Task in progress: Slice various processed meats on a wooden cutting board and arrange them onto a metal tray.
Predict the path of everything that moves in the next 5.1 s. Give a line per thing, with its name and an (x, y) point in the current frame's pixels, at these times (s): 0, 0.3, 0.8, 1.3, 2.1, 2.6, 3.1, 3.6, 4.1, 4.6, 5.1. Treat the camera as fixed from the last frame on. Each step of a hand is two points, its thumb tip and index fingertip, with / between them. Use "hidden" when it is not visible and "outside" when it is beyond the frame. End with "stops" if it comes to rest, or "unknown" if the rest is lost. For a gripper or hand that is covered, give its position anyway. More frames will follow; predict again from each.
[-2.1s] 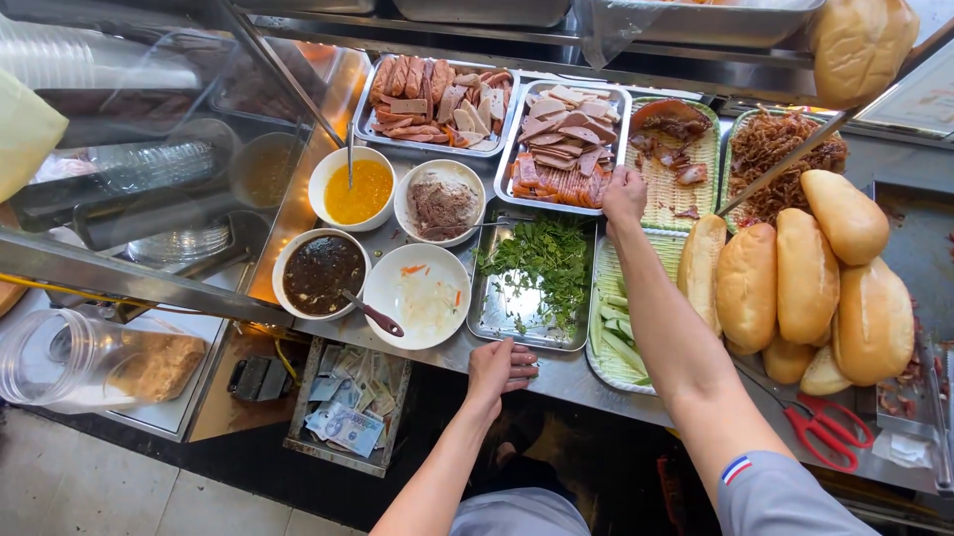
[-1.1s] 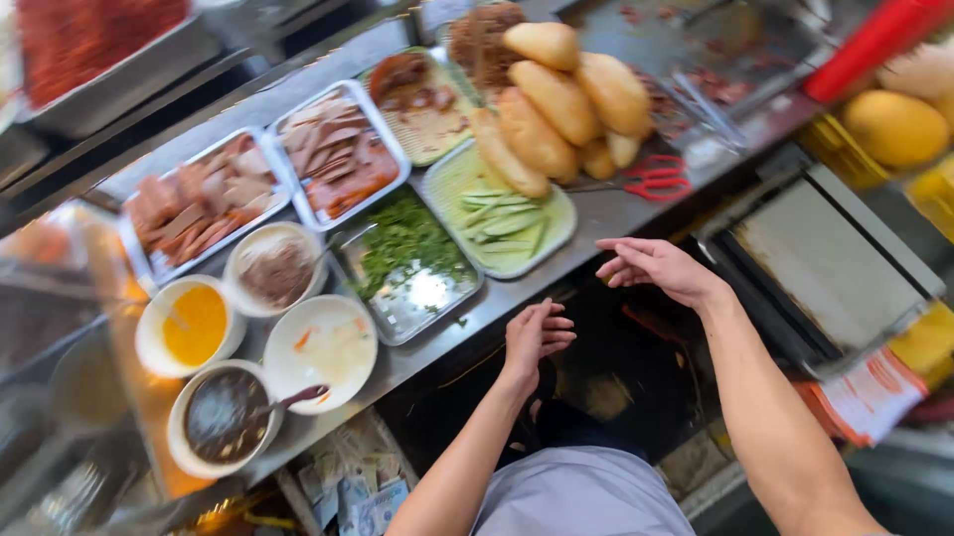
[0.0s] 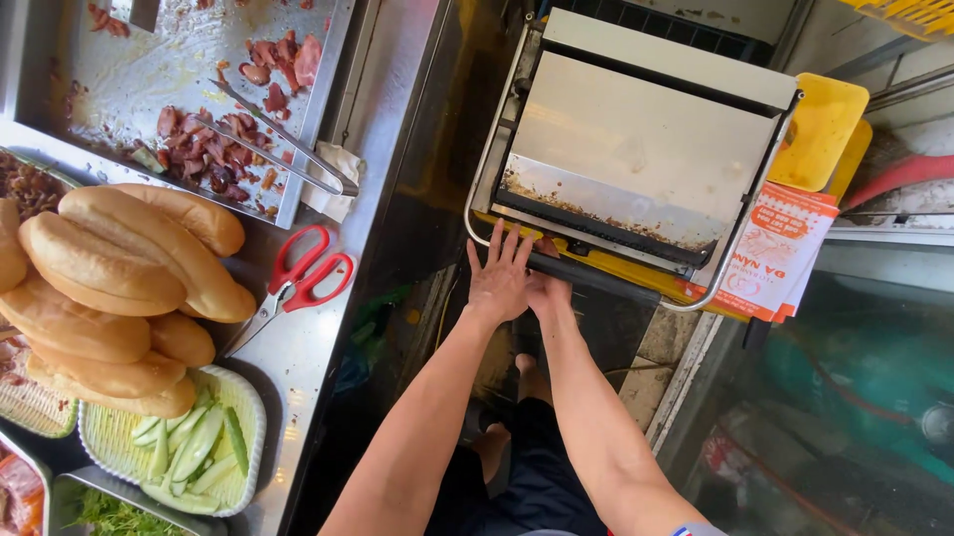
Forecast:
left hand: (521, 282)/(529, 233) (523, 277)/(534, 232) (517, 284)/(518, 219) outside outside outside outside outside outside outside outside
right hand: (548, 244)/(544, 237) (551, 226)/(546, 221) (532, 267)/(525, 264) outside outside outside outside outside outside outside outside

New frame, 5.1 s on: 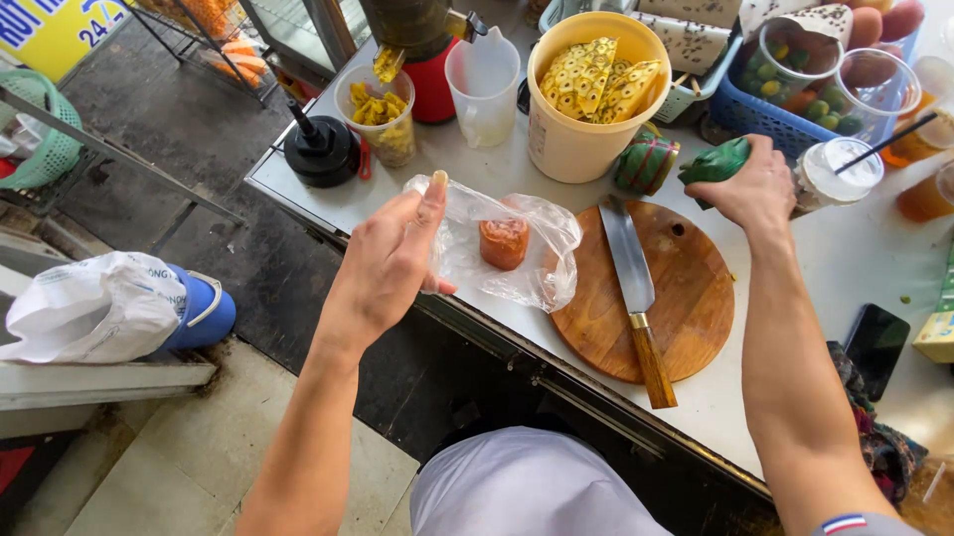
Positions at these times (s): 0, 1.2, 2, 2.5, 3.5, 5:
clear plastic bag: (504, 246) (500, 237) (522, 222) (483, 224) (517, 239) (492, 241)
orange-red sausage piece: (504, 243) (504, 243) (504, 243) (491, 234) hidden (466, 249)
green leaf-wrapped meat roll: (715, 165) (458, 227) (466, 234) (470, 237) hidden hidden
green leaf-wrapped meat roll with red ties: (645, 164) (646, 145) (443, 237) (428, 244) hidden hidden
left hand: (435, 181)/(447, 206) (400, 207)/(411, 187) (424, 196)/(421, 179) (402, 185)/(393, 208) (499, 208)/(480, 204) (509, 184)/(517, 202)
right hand: (687, 198)/(738, 141) (634, 180)/(663, 111) (438, 256)/(423, 204) (588, 218)/(605, 186) (505, 159)/(504, 165) (530, 225)/(543, 166)

